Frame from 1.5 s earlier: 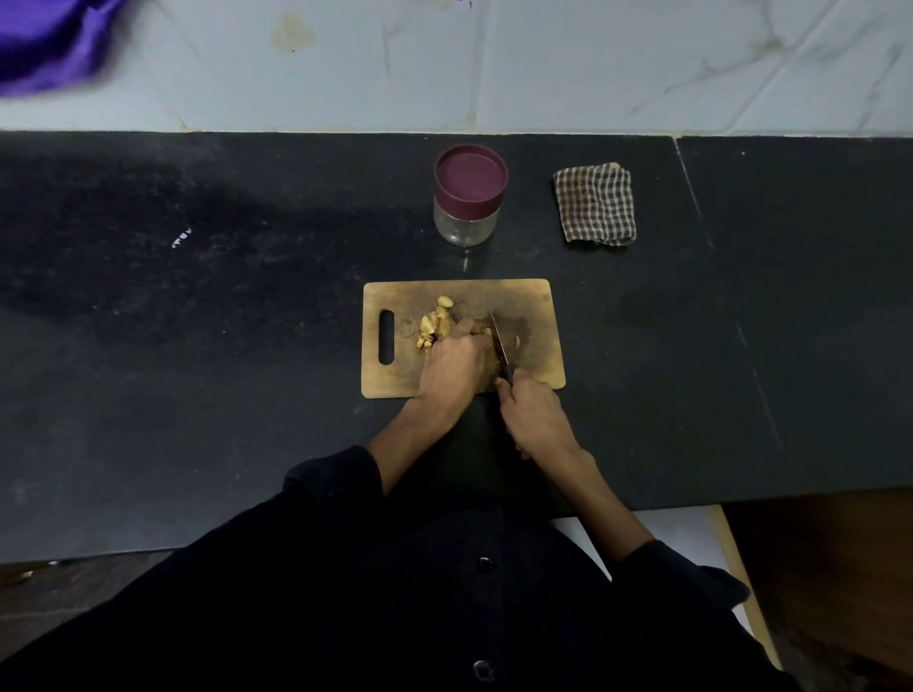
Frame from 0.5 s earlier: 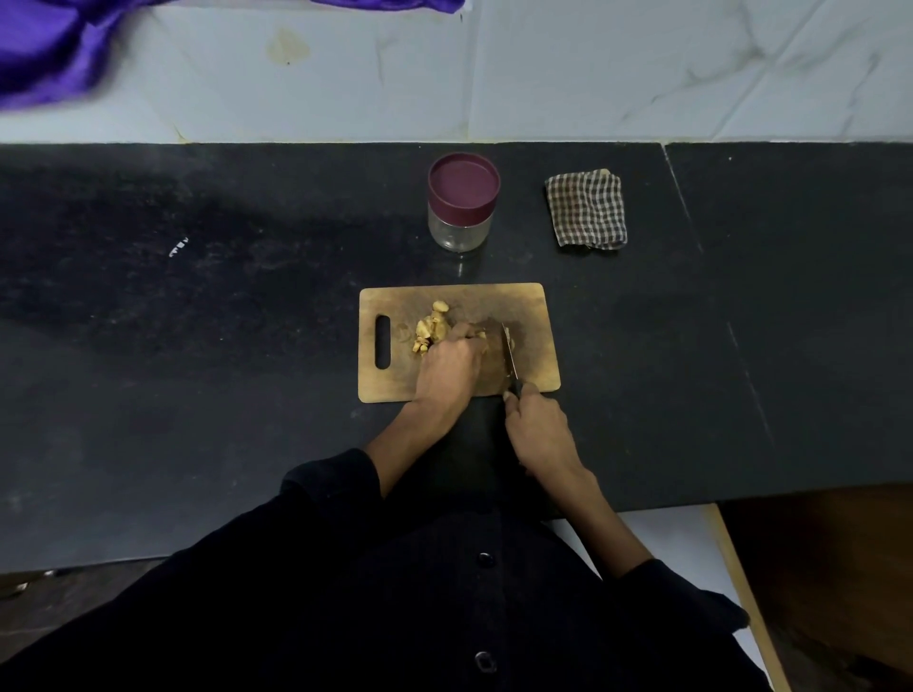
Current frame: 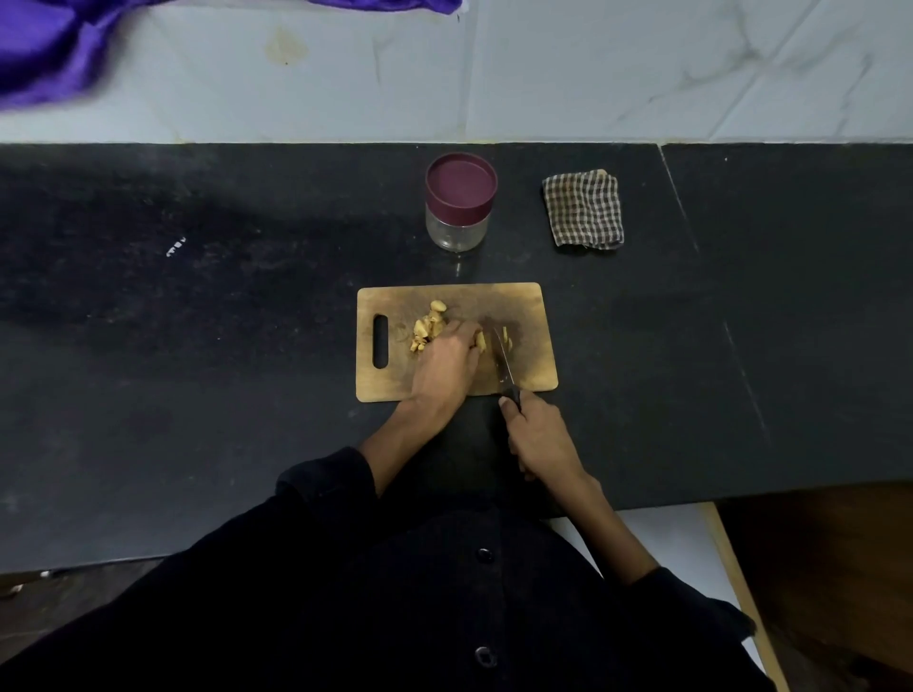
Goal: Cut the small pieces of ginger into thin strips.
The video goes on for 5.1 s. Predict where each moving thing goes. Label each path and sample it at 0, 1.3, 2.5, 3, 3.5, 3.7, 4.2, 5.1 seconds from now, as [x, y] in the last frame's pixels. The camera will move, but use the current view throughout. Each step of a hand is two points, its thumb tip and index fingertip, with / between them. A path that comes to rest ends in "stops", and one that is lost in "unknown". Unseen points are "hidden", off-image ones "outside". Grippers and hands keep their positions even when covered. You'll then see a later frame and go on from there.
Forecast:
black-handled knife: [506, 367] [505, 361] [494, 354] [489, 356] [504, 360] [507, 359] [490, 357] [492, 355]
left hand: [474, 346]/[478, 331] [470, 350]/[474, 352] [470, 349]/[477, 344] [470, 349]/[479, 345] [472, 348]/[478, 341] [468, 349]/[477, 333] [467, 349]/[474, 348] [467, 352]/[473, 351]
right hand: [503, 394]/[504, 414] [503, 389]/[507, 399] [488, 381]/[495, 396] [489, 390]/[497, 393] [502, 387]/[508, 400] [501, 383]/[504, 398] [484, 384]/[492, 395] [486, 389]/[491, 401]

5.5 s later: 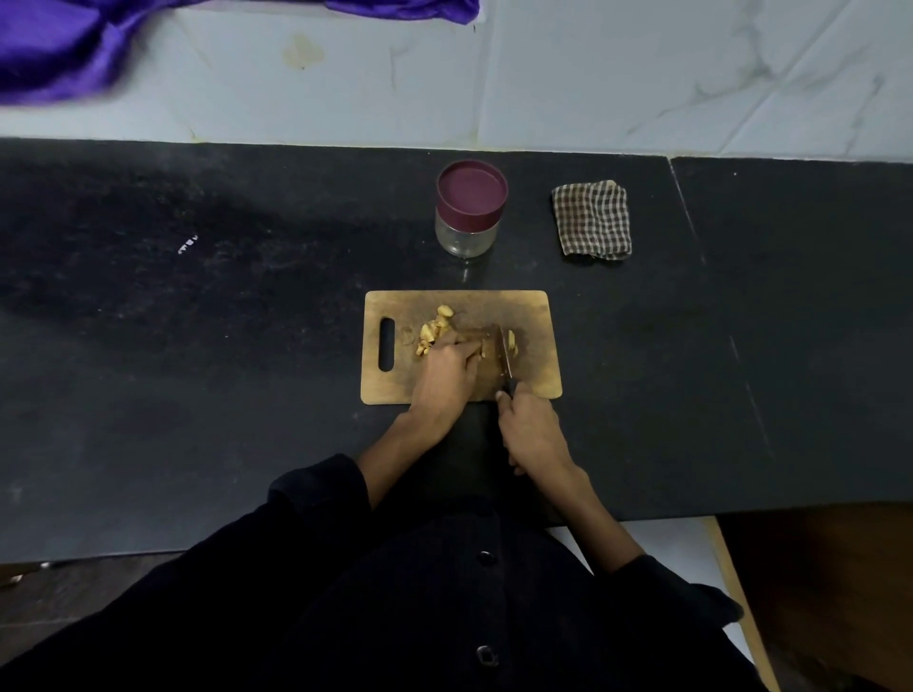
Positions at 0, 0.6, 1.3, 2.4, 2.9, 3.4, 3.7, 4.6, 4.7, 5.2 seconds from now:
black-handled knife: [506, 362] [525, 363] [529, 368] [490, 350] [493, 348] [494, 349] [511, 349] [520, 363] [513, 364] [506, 361]
left hand: [469, 355]/[477, 348] [466, 358]/[477, 350] [496, 348]/[516, 322] [412, 331]/[422, 313] [450, 362]/[449, 344] [445, 347]/[447, 343] [477, 343]/[486, 338] [477, 354]/[482, 331] [478, 352]/[484, 335] [484, 351]/[485, 343]
right hand: [496, 390]/[500, 407] [521, 389]/[527, 396] [529, 388]/[540, 381] [493, 369]/[492, 378] [494, 368]/[491, 377] [494, 369]/[492, 380] [510, 369]/[505, 379] [524, 387]/[523, 388] [518, 387]/[518, 392] [505, 385]/[507, 395]

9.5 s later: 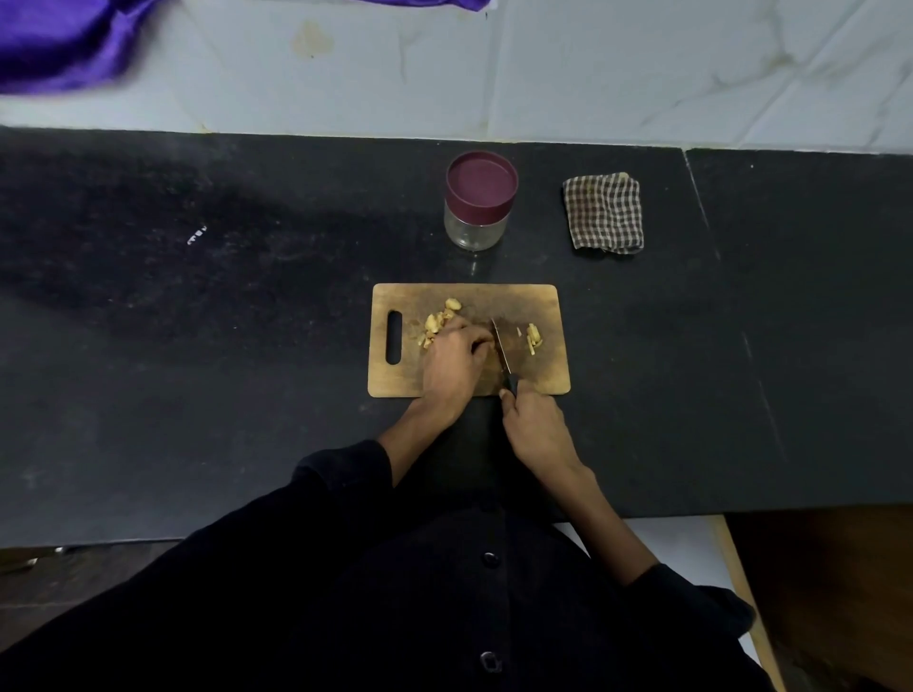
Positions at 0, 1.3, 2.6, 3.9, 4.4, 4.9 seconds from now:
black-handled knife: [505, 360] [533, 361] [542, 370] [512, 336] [509, 329] [512, 328]
left hand: [485, 345]/[491, 338] [477, 339]/[489, 326] [508, 340]/[540, 320] [420, 307]/[430, 294] [460, 306]/[452, 303] [457, 295]/[458, 296]
right hand: [504, 387]/[509, 399] [529, 390]/[534, 398] [542, 388]/[554, 388] [514, 359]/[511, 361] stops

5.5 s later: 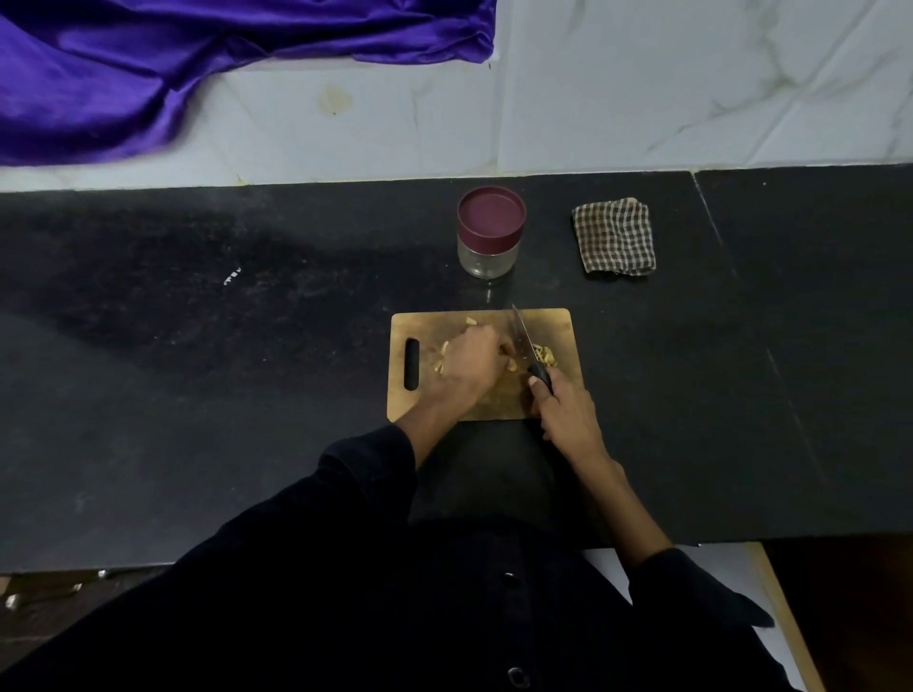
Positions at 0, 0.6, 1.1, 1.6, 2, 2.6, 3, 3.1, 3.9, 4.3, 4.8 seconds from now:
black-handled knife: [531, 351] [528, 351] [537, 370] [532, 382] [534, 383] [531, 386] [528, 387] [527, 388] [526, 378] [523, 377] [528, 390]
small ginger slice: [471, 321] [472, 319] [475, 320] [506, 352] [510, 358] stops
left hand: [506, 353]/[513, 348] [468, 314]/[460, 316] [468, 317]/[470, 317] [498, 341]/[507, 333] [507, 346]/[522, 335] [503, 369]/[510, 354] [501, 366]/[510, 356] [503, 369]/[512, 358] [504, 364]/[511, 354] [500, 360]/[510, 354] [502, 364]/[510, 365]
right hand: [531, 376]/[528, 382] [530, 376]/[528, 381] [536, 397]/[535, 401] [534, 407]/[532, 409] [535, 409]/[533, 410] [532, 413]/[534, 412] [533, 419]/[540, 413] [533, 419]/[541, 413] [527, 405]/[531, 411] [523, 402]/[529, 411] [533, 420]/[539, 427]

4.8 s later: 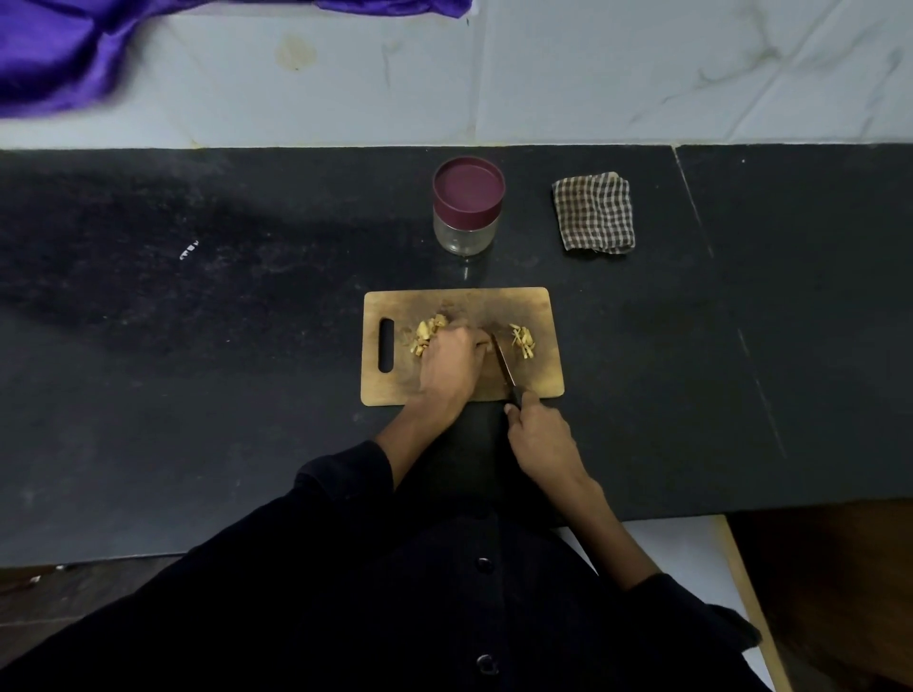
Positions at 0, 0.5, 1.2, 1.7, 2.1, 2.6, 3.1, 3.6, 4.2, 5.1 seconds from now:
black-handled knife: [506, 371] [505, 364] [501, 360] [520, 367] [508, 364] [498, 357] [499, 367] [510, 365] [493, 357] [507, 369]
right hand: [511, 401]/[517, 408] [505, 391]/[509, 401] [499, 390]/[506, 399] [518, 400]/[522, 403] [507, 392]/[512, 403] [497, 384]/[503, 393] [499, 399]/[506, 405] [508, 394]/[510, 395] [495, 386]/[502, 394] [505, 397]/[509, 403]

